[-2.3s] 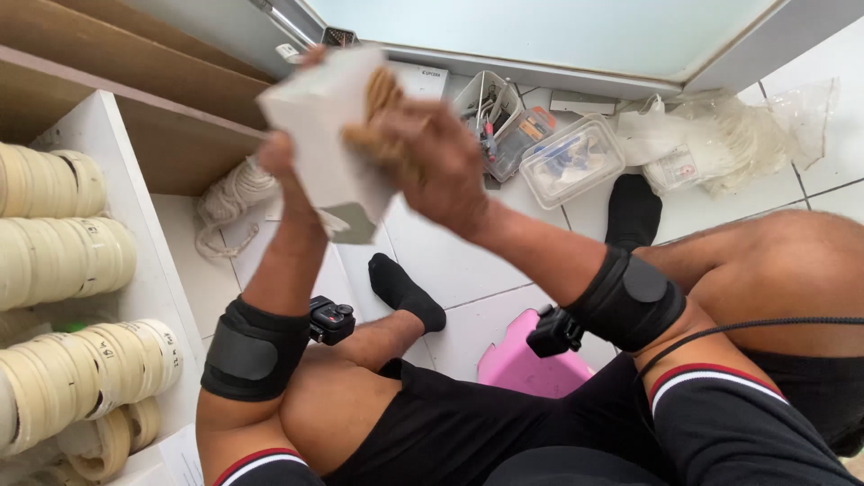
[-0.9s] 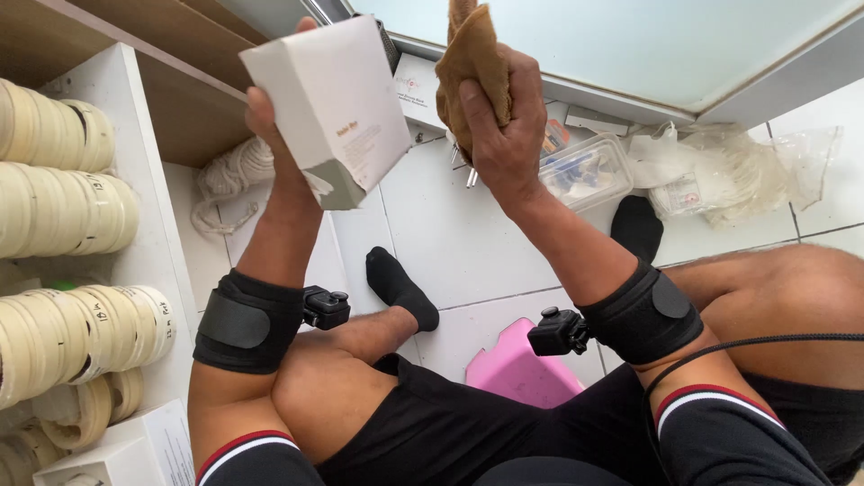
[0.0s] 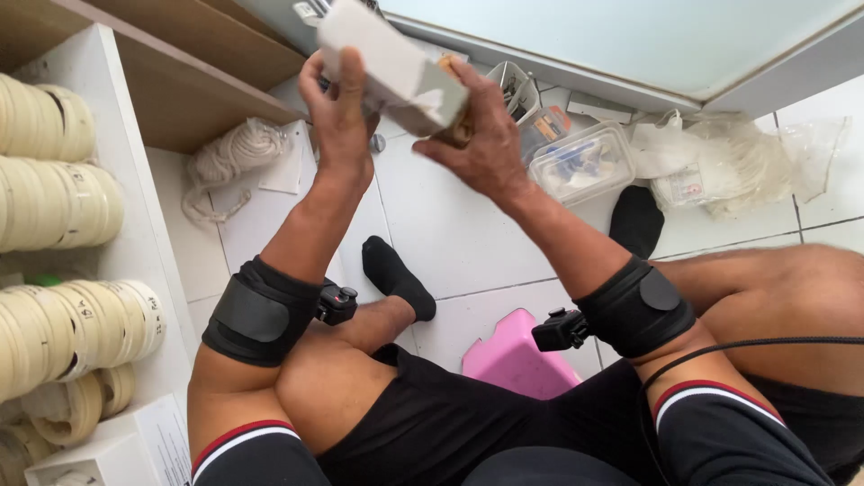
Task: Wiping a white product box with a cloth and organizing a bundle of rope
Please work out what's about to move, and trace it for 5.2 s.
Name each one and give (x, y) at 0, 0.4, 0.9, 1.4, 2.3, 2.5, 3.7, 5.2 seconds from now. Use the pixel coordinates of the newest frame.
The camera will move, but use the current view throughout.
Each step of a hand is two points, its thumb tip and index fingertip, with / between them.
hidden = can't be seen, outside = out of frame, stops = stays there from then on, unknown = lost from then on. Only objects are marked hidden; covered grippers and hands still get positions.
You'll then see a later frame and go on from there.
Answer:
small white box with gold 3D logo: (394, 70) (426, 71) (434, 80) (338, 168) (266, 234) (258, 232) (261, 219) (261, 219)
flat white Upcera product box: (421, 109) (421, 109) (421, 109) (421, 109) (421, 109) (421, 109) (421, 109) (447, 66)
brown cloth: (459, 108) (495, 129) (500, 128) (501, 116) (492, 145) (489, 145) (490, 139) (536, 69)
left hand: (336, 64)/(323, 57) (383, 98)/(350, 34) (403, 110)/(392, 66) (332, 84)/(315, 85) (239, 261)/(267, 262) (232, 262)/(262, 261) (409, 146)/(387, 127) (391, 59)/(397, 33)
right hand: (414, 146)/(457, 60) (478, 104)/(490, 68) (496, 88)/(496, 86) (505, 84)/(508, 77) (495, 121)/(499, 114) (493, 121)/(496, 116) (495, 119)/(496, 111) (536, 95)/(571, 32)

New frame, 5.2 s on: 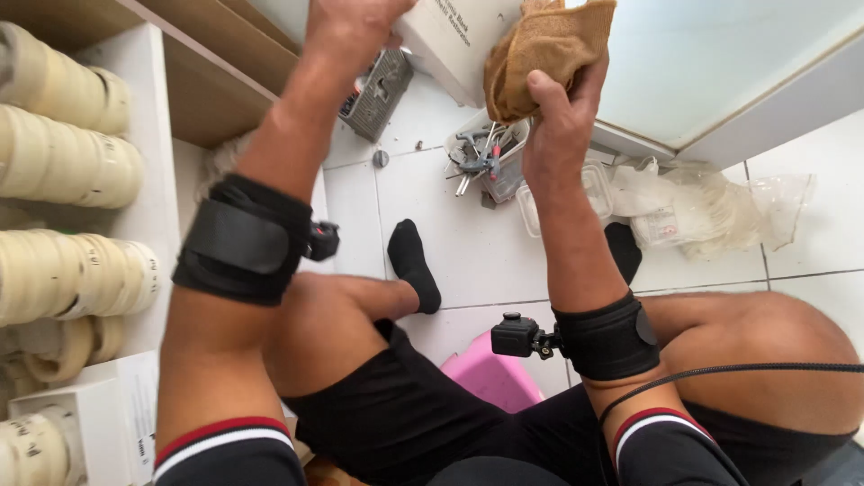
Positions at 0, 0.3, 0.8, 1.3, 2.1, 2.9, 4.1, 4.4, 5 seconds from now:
flat white Upcera product box: (456, 40) outside (442, 43) (458, 48) (464, 59) (433, 45) (446, 4) (419, 94) (427, 78)
brown cloth: (543, 57) (505, 26) (504, 37) (503, 30) (501, 16) (486, 34) (403, 79) (445, 42) outside
left hand: (402, 24)/outside (424, 45)/(391, 22) (433, 102)/(403, 57) (425, 88)/(397, 31) (455, 123)/(438, 82) (424, 111)/(405, 71) (431, 121)/(389, 71) (434, 130)/(397, 76) (429, 134)/(392, 82)
right hand: (539, 82)/(581, 25) (490, 71)/outside (492, 42)/(521, 2) unknown

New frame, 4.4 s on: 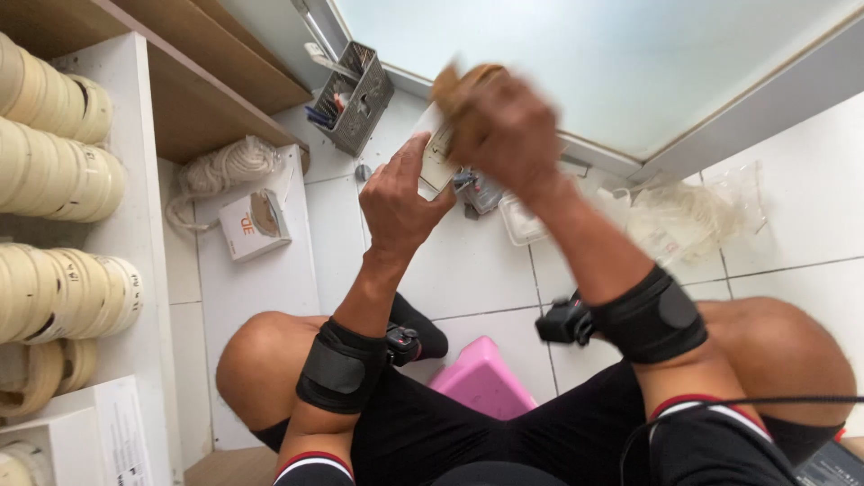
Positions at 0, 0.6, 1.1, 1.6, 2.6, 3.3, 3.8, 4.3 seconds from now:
flat white Upcera product box: (437, 146) (445, 132) (451, 125) (404, 170) (433, 185) (433, 143) (436, 136) (427, 115)
brown cloth: (466, 101) (498, 62) (517, 68) (438, 158) (441, 112) (499, 91) (508, 87) (575, 62)
left hand: (454, 176)/(423, 130) (449, 180)/(417, 135) (421, 175)/(408, 124) (457, 190)/(415, 114) (463, 186)/(437, 140) (420, 151)/(398, 138) (427, 162)/(393, 137) (347, 136)/(357, 105)
right hand: (459, 112)/(463, 88) (481, 104)/(487, 65) (509, 119)/(516, 47) (444, 183)/(420, 131) (446, 122)/(467, 94) (486, 98)/(501, 67) (494, 95)/(515, 90) (561, 38)/(568, 38)

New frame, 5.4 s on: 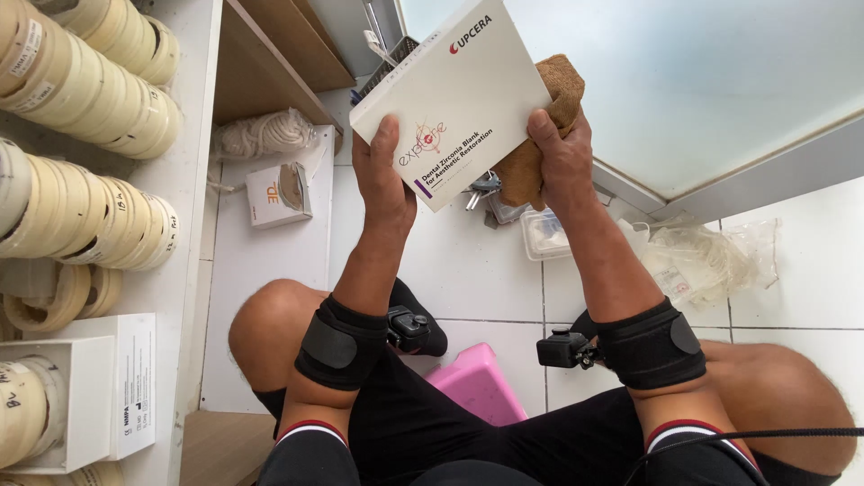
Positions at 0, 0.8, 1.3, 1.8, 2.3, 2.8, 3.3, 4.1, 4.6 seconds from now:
flat white Upcera product box: (452, 103) (485, 155) (435, 114) (424, 108) (427, 126) (465, 164) (396, 113) (440, 134) (382, 108)
brown cloth: (547, 121) (568, 101) (448, 202) (446, 190) (625, 95) (517, 98) (476, 111) (593, 92) (490, 137)
left hand: (388, 123)/(389, 99) (456, 146)/(453, 125) (414, 118)/(407, 115) (403, 120)/(394, 115) (370, 120)/(401, 100) (421, 136)/(456, 127) (351, 111)/(385, 93) (388, 121)/(435, 112) (341, 114)/(368, 92)
right hand: (537, 113)/(536, 88) (553, 103)/(556, 84) (426, 224)/(443, 197) (433, 197)/(444, 179) (702, 77)/(676, 40) (522, 117)/(535, 90) (479, 140)/(484, 115) (632, 57)/(621, 50) (487, 141)/(484, 131)

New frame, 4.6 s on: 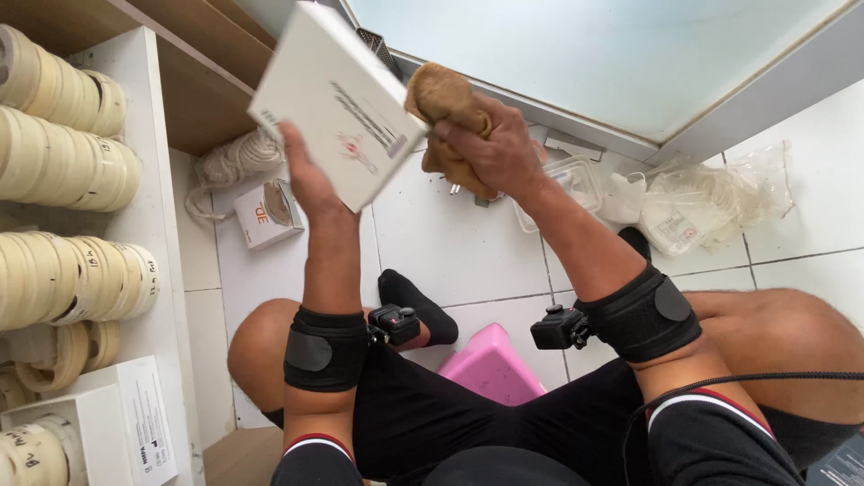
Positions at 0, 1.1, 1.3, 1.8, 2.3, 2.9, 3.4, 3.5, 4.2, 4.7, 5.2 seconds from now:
flat white Upcera product box: (337, 108) (460, 166) (411, 118) (449, 141) (411, 131) (446, 74) (427, 111) (437, 125) (449, 136) (429, 93) (409, 76)
brown cloth: (448, 119) (494, 75) (437, 134) (549, 72) (493, 108) (521, 97) (529, 73) (503, 92) (543, 63) (525, 92) (444, 96)
left hand: (296, 123)/(321, 95) (447, 154)/(397, 121) (406, 141)/(361, 112) (409, 136)/(385, 97) (341, 118)/(347, 85) (438, 151)/(419, 99) (412, 146)/(386, 117) (442, 155)/(403, 128) (386, 145)/(394, 112) (366, 147)/(376, 102) (424, 149)/(384, 104)
right hand: (445, 124)/(442, 113) (467, 104)/(502, 74) (420, 158)/(442, 139) (574, 21)/(555, 14) (454, 125)/(459, 79) (497, 81)/(488, 53) (546, 50)/(532, 37) (520, 70)/(511, 52) (563, 56)/(531, 47) (506, 85)/(505, 56) (437, 144)/(443, 127)

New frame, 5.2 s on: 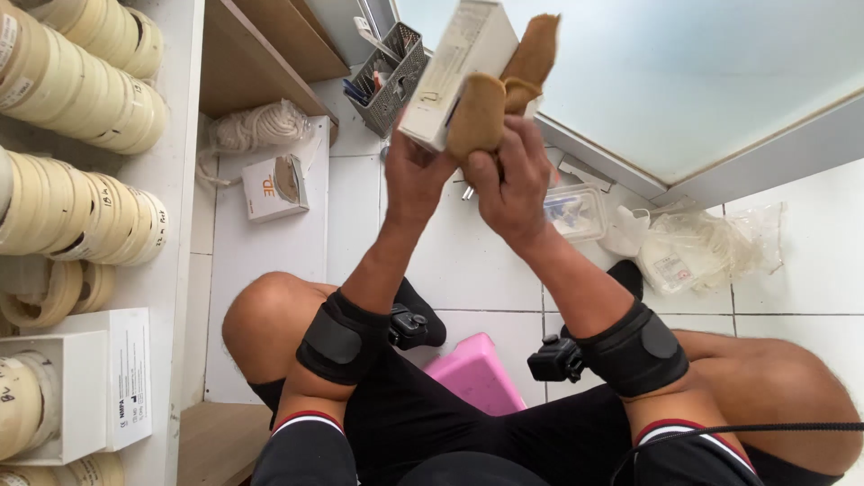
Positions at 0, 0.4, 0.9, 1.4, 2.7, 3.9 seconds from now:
flat white Upcera product box: (462, 74) (430, 62) (505, 142) (447, 95) (434, 121) (448, 136)
brown cloth: (497, 97) (525, 135) (574, 65) (540, 116) (472, 166) (547, 99)
left hand: (464, 147)/(432, 98) (432, 133)/(387, 75) (482, 198)/(483, 140) (381, 133)/(389, 76) (395, 110)/(420, 92) (407, 114)/(448, 118)
right hand: (482, 142)/(489, 127) (533, 116)/(545, 124) (595, 54)/(606, 60) (556, 109)/(547, 68) (459, 194)/(478, 149) (534, 131)/(551, 62)

